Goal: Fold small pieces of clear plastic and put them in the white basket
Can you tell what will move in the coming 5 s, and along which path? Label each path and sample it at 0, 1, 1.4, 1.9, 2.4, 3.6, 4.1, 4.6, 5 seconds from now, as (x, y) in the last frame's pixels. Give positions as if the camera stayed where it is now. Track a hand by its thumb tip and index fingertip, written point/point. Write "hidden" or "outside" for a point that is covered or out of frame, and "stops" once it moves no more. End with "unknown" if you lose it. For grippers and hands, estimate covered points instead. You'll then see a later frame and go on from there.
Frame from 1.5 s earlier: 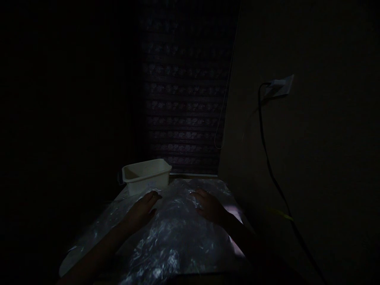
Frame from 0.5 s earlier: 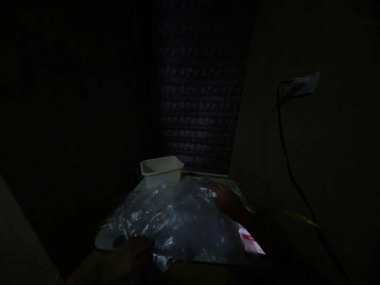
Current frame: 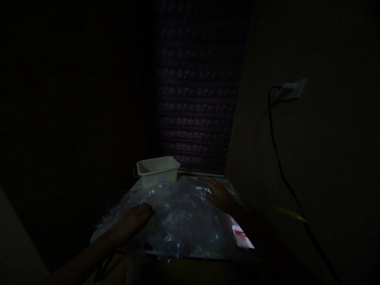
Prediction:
small clear plastic piece: hidden (186, 200) (188, 197) (188, 196) (188, 194) (190, 199) (191, 198) stops
left hand: (149, 215)/(154, 217) (169, 207)/(174, 201) (172, 200)/(175, 193) (173, 194)/(176, 191) (178, 192)/(177, 184) (177, 197)/(177, 202) (180, 197)/(177, 202) (182, 200)/(179, 202) (182, 201)/(177, 198)
right hand: (208, 194)/(201, 184) (207, 205)/(201, 190) (205, 203)/(200, 188) (205, 200)/(200, 191) (201, 198)/(196, 197) (205, 192)/(204, 200) (205, 195)/(206, 201) (206, 195)/(208, 201) (206, 195)/(209, 195)

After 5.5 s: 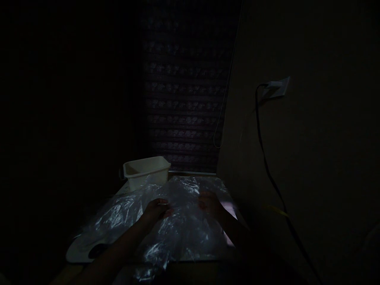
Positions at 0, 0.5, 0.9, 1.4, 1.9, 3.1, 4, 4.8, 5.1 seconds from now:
small clear plastic piece: (185, 200) (184, 198) (185, 197) (188, 197) (193, 179) (182, 203) (182, 200) stops
left hand: (170, 205)/(166, 202) (168, 207)/(165, 201) (175, 206)/(168, 201) (174, 202)/(174, 203) (172, 194)/(177, 197) (169, 203)/(170, 203) (169, 203)/(170, 200) (168, 202)/(169, 194) (169, 207)/(169, 195)
right hand: (198, 198)/(201, 194) (199, 194)/(202, 191) (197, 197)/(196, 194) (196, 189)/(195, 189) (199, 177)/(197, 182) (191, 204)/(194, 214) (195, 201)/(195, 201) (196, 201)/(194, 191) (197, 200)/(196, 189)

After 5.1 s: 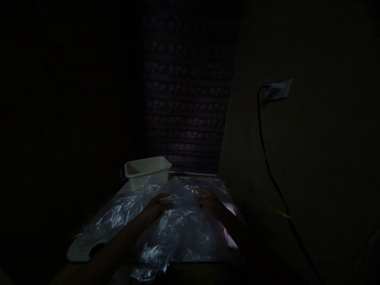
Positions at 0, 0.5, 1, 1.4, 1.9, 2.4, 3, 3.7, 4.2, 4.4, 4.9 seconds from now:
right hand: (198, 200)/(197, 190) (197, 200)/(197, 193) (198, 199)/(197, 196) (197, 199)/(198, 198) (195, 204)/(196, 197) (195, 198)/(193, 194) (198, 197)/(196, 194) (197, 195)/(195, 194) stops

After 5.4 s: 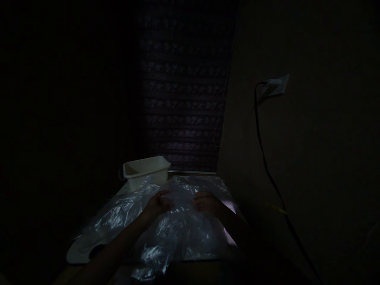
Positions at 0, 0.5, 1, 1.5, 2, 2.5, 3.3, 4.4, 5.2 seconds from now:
small clear plastic piece: (182, 198) (182, 199) (182, 196) (186, 194) (184, 177) (179, 178) (177, 180) (178, 181) (181, 183)
left hand: (172, 205)/(170, 193) (171, 204)/(168, 193) (173, 200)/(176, 188) (183, 202)/(189, 199) (180, 163)/(179, 162) (175, 163)/(174, 164) (175, 167)/(175, 168) (174, 167)/(174, 168) (181, 175)/(181, 179)
right hand: (196, 200)/(195, 194) (197, 202)/(194, 195) (193, 197)/(191, 190) (189, 190)/(186, 188) (190, 166)/(188, 167) (190, 167)/(188, 165) (190, 174)/(185, 172) (185, 170)/(184, 170) (183, 173)/(182, 175)

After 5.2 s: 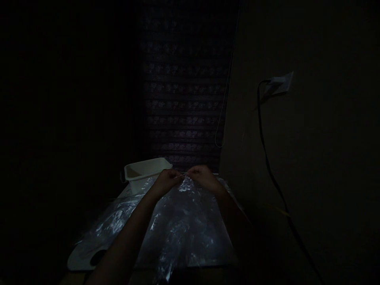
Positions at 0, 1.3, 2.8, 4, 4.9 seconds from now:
small clear plastic piece: (184, 185) (171, 179) (180, 175) stops
left hand: (184, 177)/(184, 181) (161, 166)/(160, 167) (177, 174)/(175, 179) (171, 175)/(175, 166) (179, 176)/(177, 172)
right hand: (186, 175)/(185, 177) (188, 190)/(189, 194) (188, 175)/(189, 181) (188, 176)/(186, 176) (186, 174)/(183, 175)

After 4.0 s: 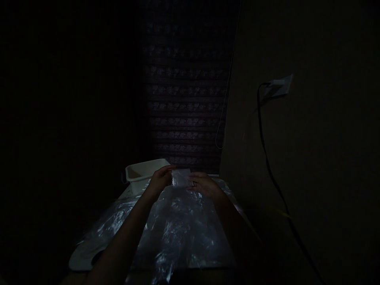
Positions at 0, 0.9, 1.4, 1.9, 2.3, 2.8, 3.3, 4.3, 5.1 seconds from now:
left hand: (172, 175)/(176, 167) (180, 177)/(178, 173) (176, 174)/(176, 174) (175, 179)/(173, 172) (175, 176)/(175, 178) (173, 171)/(174, 180) (172, 170)/(174, 176) (173, 170)/(174, 173) (168, 173)/(168, 170)
right hand: (189, 177)/(187, 177) (187, 175)/(184, 176) (184, 174)/(183, 176) (183, 176)/(182, 177) (182, 175)/(179, 179) (182, 172)/(185, 180) (187, 170)/(185, 178) (187, 168)/(188, 179) (180, 174)/(179, 176)

